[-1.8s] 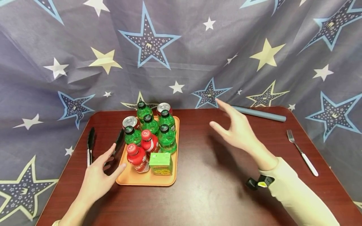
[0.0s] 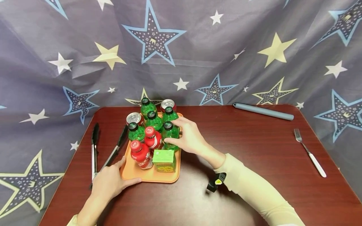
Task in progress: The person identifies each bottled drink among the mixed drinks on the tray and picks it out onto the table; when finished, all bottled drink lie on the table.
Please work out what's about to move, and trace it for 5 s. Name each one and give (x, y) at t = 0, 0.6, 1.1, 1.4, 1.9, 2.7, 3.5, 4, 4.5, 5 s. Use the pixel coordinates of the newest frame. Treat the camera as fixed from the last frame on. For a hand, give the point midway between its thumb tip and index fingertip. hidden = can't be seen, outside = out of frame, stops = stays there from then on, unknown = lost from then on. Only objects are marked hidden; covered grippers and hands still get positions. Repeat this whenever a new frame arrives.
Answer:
green soda bottle with black cap: (170, 137) (176, 129) (197, 116) (212, 113) (239, 109) (276, 109) (287, 115) (286, 119) stops
right hand: (163, 131) (169, 124) (191, 112) (206, 108) (236, 102) (274, 102) (288, 108) (288, 112) (288, 113) (288, 110)

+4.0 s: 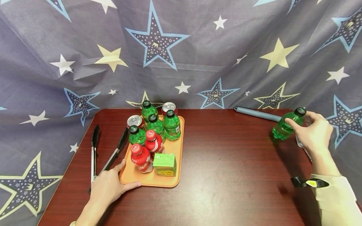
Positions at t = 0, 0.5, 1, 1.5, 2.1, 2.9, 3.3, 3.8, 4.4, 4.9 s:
right hand: (290, 117) (290, 118) (289, 115) (280, 91) (221, 82) (177, 100) (169, 109) (166, 115) (165, 117) (165, 121)

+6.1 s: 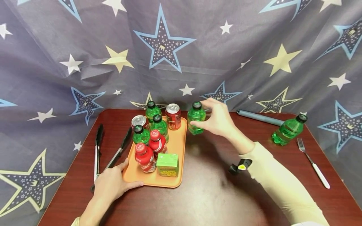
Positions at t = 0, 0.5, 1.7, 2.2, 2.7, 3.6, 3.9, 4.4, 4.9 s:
green soda bottle with black cap: (196, 118) (230, 121) (286, 132) (302, 139) (308, 145) (305, 152) stops
right hand: (189, 116) (225, 117) (285, 127) (300, 135) (308, 142) (307, 146) (305, 146) (307, 145) (304, 114)

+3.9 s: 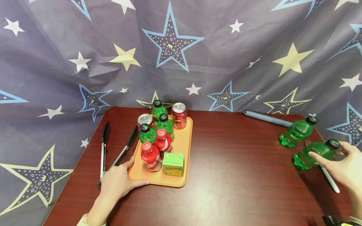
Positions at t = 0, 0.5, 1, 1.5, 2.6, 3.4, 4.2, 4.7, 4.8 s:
right hand: (315, 148) (317, 147) (315, 116) (260, 98) (169, 121) (159, 134) (158, 142) stops

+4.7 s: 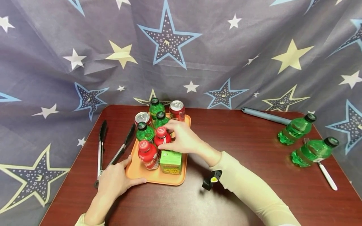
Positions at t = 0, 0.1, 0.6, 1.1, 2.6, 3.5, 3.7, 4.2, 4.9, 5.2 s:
red bottle with red cap: (163, 138) (164, 138) (181, 128) (214, 118) (271, 125) (277, 128) stops
right hand: (156, 140) (157, 139) (174, 127) (207, 116) (271, 121) (276, 104) (271, 95) (227, 86) (165, 107) (158, 116)

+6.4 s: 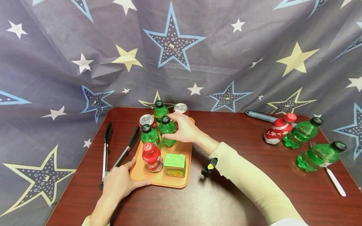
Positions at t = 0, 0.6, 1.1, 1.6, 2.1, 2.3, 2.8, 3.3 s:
green soda bottle with black cap: (167, 131) (173, 130) (195, 117) (233, 115) (265, 129) (274, 134) (288, 143) (292, 146)
right hand: (160, 128) (166, 127) (188, 116) (226, 113) (258, 125) (268, 131) (283, 138) (288, 140)

